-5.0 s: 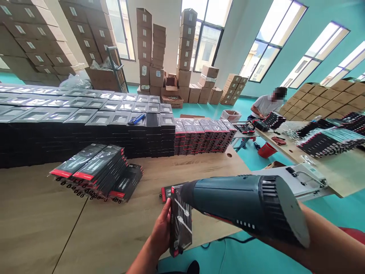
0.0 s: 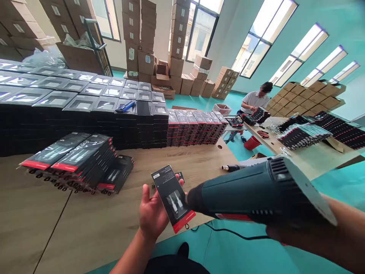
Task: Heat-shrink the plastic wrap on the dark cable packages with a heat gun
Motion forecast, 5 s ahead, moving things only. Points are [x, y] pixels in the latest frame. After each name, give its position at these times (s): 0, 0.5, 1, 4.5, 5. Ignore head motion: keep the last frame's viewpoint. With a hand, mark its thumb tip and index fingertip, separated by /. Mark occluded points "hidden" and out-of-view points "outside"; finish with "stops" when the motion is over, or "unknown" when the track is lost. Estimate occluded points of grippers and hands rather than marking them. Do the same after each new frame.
dark teal heat gun with red label: [257, 196] [231, 175] [242, 181] hidden hidden
black and red cable package: [173, 199] [177, 209] [173, 215] [159, 188] [169, 224]
left hand: [146, 185]/[171, 175] [163, 188]/[182, 191] [154, 190]/[181, 191] [168, 194]/[146, 179] [161, 198]/[160, 185]
right hand: [274, 227]/[265, 215] [254, 210]/[247, 191] [244, 206]/[232, 193] unknown

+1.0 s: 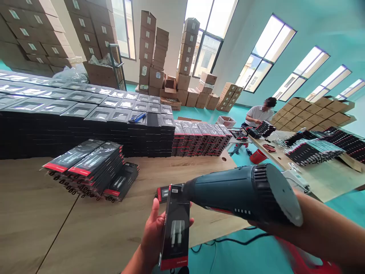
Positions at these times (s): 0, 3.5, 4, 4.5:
dark teal heat gun with red label: [245, 195] hidden hidden [244, 173]
black and red cable package: [176, 227] [163, 197] [171, 237] [184, 242]
left hand: [158, 199]/[185, 202] [172, 204]/[152, 187] [165, 208]/[164, 194] [175, 219]/[174, 204]

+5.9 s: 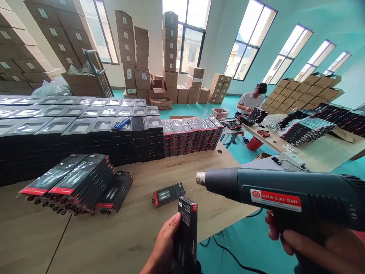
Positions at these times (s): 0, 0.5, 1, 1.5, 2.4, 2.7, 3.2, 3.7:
dark teal heat gun with red label: [248, 227] [279, 268] outside outside outside outside outside outside
black and red cable package: [186, 234] [181, 222] [191, 210] [194, 210] stops
left hand: [180, 213]/[186, 215] [190, 219]/[186, 218] [193, 238]/[204, 219] [192, 232]/[206, 217] [191, 231]/[205, 216] [191, 231]/[205, 215] [191, 231]/[205, 215] [190, 227]/[206, 216]

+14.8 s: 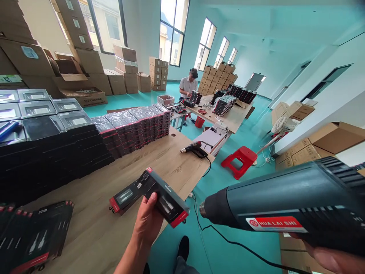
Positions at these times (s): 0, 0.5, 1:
black and red cable package: [164, 198] [170, 205] [176, 218]
left hand: [152, 194]/[156, 182] [154, 195]/[168, 182] [159, 198]/[180, 202]

